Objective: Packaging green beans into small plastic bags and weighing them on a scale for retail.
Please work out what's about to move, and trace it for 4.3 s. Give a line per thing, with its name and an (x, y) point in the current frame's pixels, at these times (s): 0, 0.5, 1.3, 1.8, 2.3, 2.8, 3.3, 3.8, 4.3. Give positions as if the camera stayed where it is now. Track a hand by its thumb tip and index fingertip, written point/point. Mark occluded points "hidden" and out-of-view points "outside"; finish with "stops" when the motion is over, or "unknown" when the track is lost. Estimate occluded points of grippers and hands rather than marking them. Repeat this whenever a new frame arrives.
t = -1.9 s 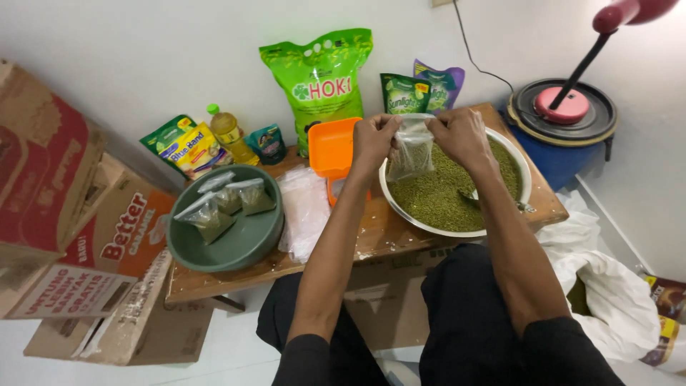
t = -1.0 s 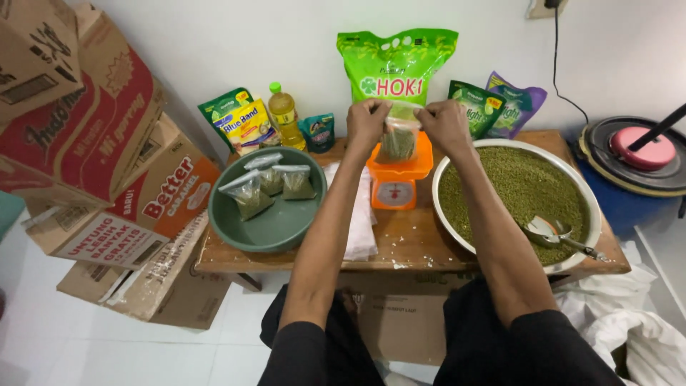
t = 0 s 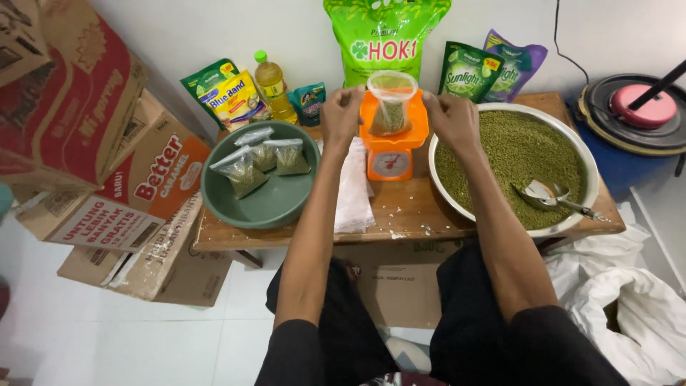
small clear bag of green beans: (390, 106) (390, 106) (390, 106) (390, 106) (392, 98) (396, 96) (397, 135) (396, 172) (399, 185)
left hand: (360, 90)/(360, 94) (364, 161)/(365, 169) (359, 150)/(362, 151) (357, 86)/(359, 89) (379, 72)/(377, 78) (382, 70)/(377, 67) (382, 102)/(373, 105) (385, 146)/(377, 146) (389, 168)/(385, 165)
right hand: (424, 91)/(442, 124) (466, 174)/(463, 185) (457, 145)/(451, 159) (424, 75)/(416, 94) (412, 71)/(406, 90) (421, 72)/(423, 79) (420, 107)/(431, 118) (419, 155)/(424, 163) (416, 173)/(420, 176)

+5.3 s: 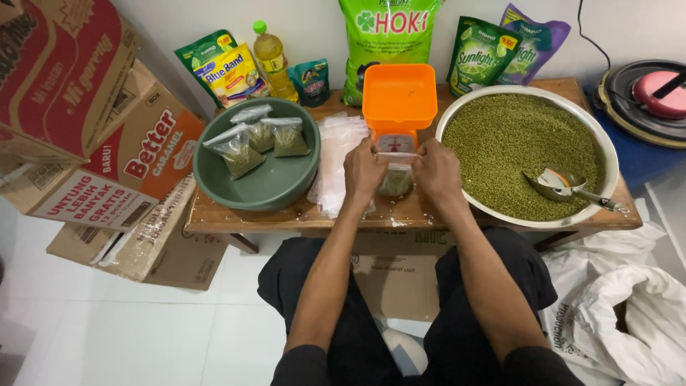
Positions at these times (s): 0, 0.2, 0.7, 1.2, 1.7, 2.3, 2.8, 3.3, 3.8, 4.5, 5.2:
left hand: (381, 156)/(379, 156) (379, 155)/(380, 154) (390, 155)/(387, 151) (385, 154)/(382, 152) (376, 155)/(378, 152) (391, 153)/(389, 151) (389, 154)/(392, 149) (386, 155)/(386, 150) (378, 151)/(382, 141) (379, 163)/(378, 161) (376, 151)/(371, 131)
right hand: (415, 160)/(420, 158) (416, 158)/(422, 153) (413, 157)/(412, 151) (414, 159)/(414, 155) (418, 159)/(415, 149) (420, 157)/(421, 150) (425, 157)/(421, 153) (425, 152)/(434, 149) (437, 153)/(428, 142) (425, 161)/(429, 157) (424, 153)/(434, 134)

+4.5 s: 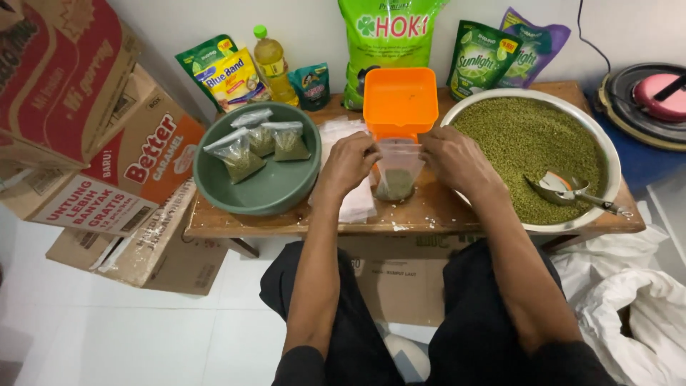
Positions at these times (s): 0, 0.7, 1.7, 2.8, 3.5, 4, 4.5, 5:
left hand: (376, 159)/(375, 157) (373, 147)/(367, 128) (396, 183)/(387, 151) (397, 180)/(390, 165) (387, 152)/(386, 147) (385, 158)/(387, 144) (388, 157)/(390, 152) (379, 152)/(388, 148)
right hand: (422, 157)/(426, 153) (420, 149)/(430, 130) (405, 182)/(428, 135) (416, 151)/(431, 121) (423, 148)/(430, 139) (418, 154)/(415, 141) (417, 157)/(418, 153) (422, 156)/(417, 151)

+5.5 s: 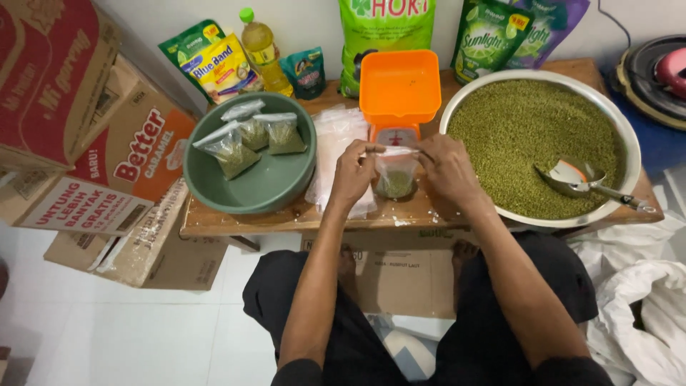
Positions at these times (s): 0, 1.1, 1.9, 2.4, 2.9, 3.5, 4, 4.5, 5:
left hand: (372, 157)/(385, 150) (384, 165)/(388, 150) (376, 157)/(384, 150) (388, 170)/(389, 156) (383, 161)/(390, 155) (387, 173)/(387, 161) (383, 169)/(385, 164) stops
right hand: (413, 156)/(413, 146) (410, 164)/(417, 161) (412, 162)/(418, 161) (412, 162)/(419, 159) (410, 164)/(419, 161) (417, 176)/(417, 168) (400, 167)/(406, 159) (410, 165)/(415, 163) (397, 163)/(405, 156)

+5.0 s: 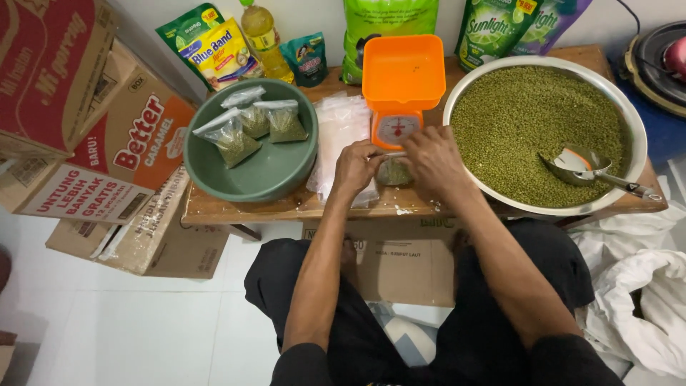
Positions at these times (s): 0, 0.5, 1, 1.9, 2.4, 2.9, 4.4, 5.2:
small clear bag of green beans: (393, 169) (394, 167) (392, 162) (315, 142) (249, 151) (230, 166) stops
left hand: (384, 160)/(386, 157) (380, 161)/(382, 156) (376, 154)/(377, 149) (267, 149)/(268, 141) (202, 157)/(200, 156) (185, 165)/(182, 165) (290, 142)/(290, 128) (363, 205)/(354, 172)
right hand: (401, 156)/(409, 148) (410, 166)/(417, 160) (413, 145)/(420, 146) (319, 131)/(323, 129) (241, 136)/(242, 135) (217, 146)/(219, 144) (297, 141)/(297, 130) (398, 187)/(397, 182)

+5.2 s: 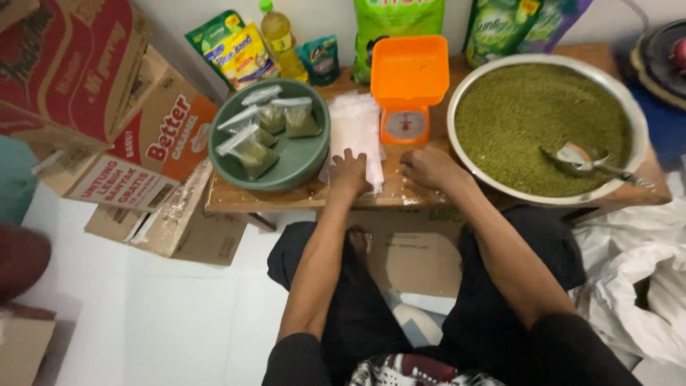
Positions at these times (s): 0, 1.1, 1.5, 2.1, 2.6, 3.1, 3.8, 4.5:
empty small clear plastic bag: hidden (361, 142) (400, 141) (422, 136) (422, 133) (423, 135) (418, 137) (421, 152)
left hand: (369, 189)/(361, 159) (361, 139)/(360, 138) (398, 124)/(401, 123) (428, 123)/(417, 106) (410, 128)/(417, 119) (403, 131)/(398, 133) (405, 131)/(408, 133) (400, 129)/(401, 138)
right hand: (402, 171)/(401, 167) (406, 163)/(406, 158) (407, 135)/(404, 137) (434, 124)/(436, 139) (431, 124)/(434, 105) (446, 130)/(454, 125) (441, 138)/(447, 142) (447, 130)/(446, 111)

